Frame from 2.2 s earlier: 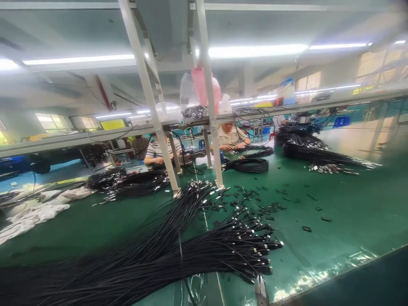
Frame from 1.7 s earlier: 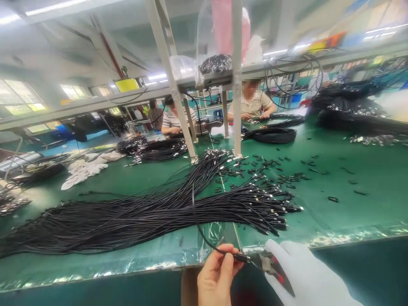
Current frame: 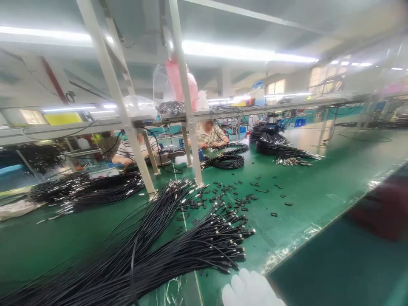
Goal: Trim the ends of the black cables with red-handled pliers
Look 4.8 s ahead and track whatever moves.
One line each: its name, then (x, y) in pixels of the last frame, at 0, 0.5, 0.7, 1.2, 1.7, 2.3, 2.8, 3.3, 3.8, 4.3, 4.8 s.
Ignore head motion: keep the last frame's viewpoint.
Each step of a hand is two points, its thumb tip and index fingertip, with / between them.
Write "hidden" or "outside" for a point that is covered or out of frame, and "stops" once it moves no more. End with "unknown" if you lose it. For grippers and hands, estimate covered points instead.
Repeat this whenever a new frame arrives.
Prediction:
black cable with metal connector: hidden hidden hidden (133, 297) (128, 305) outside (155, 299) (162, 289) (165, 286) (167, 286) (165, 288)

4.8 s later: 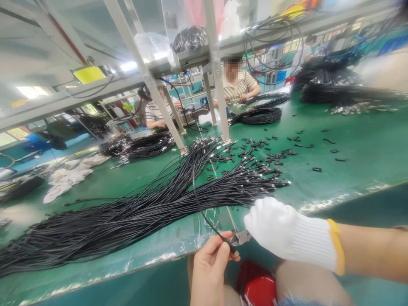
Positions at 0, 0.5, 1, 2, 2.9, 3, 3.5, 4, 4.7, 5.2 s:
red-handled cutting pliers: (244, 237) (253, 237) (250, 241) (245, 237) (248, 237) (247, 235) (241, 233) (238, 230) (247, 241) (246, 246)
black cable with metal connector: (201, 211) (187, 217) (191, 217) (189, 216) (193, 217) (193, 214) (200, 212) (194, 213) (200, 214) (205, 214)
left hand: (230, 241)/(231, 233) (223, 240)/(220, 235) (227, 241)/(226, 238) (219, 234)/(220, 235) (230, 237)/(229, 236) (227, 237)/(227, 233) (224, 234)/(224, 226) (221, 233)/(223, 225) (215, 236)/(219, 238) (222, 241)/(225, 245)
right hand: (263, 222)/(263, 230) (261, 234)/(270, 236) (262, 234)/(263, 230) (260, 227)/(262, 236) (260, 233)/(265, 238) (257, 232)/(263, 234) (268, 226)/(262, 232) (263, 222)/(258, 229) (253, 232)/(258, 234) (263, 234)/(257, 237)

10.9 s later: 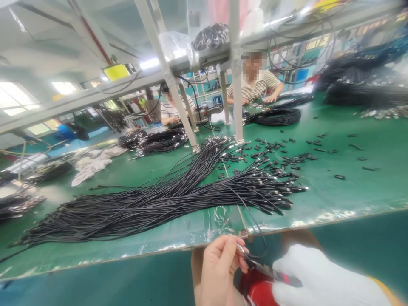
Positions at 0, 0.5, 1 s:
red-handled cutting pliers: (273, 274) (276, 253) (279, 232)
black cable with metal connector: (255, 223) (259, 216) (256, 206)
left hand: (237, 234)/(243, 245) (250, 253)/(255, 249) (251, 223)/(260, 233)

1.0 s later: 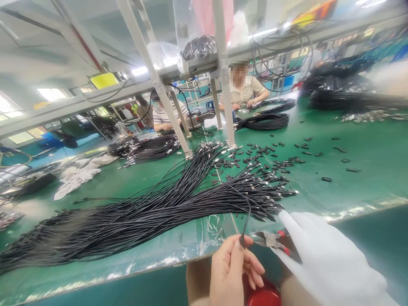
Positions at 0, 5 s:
black cable with metal connector: (248, 216) (270, 236)
left hand: (243, 235)/(253, 244) (248, 287)/(262, 289)

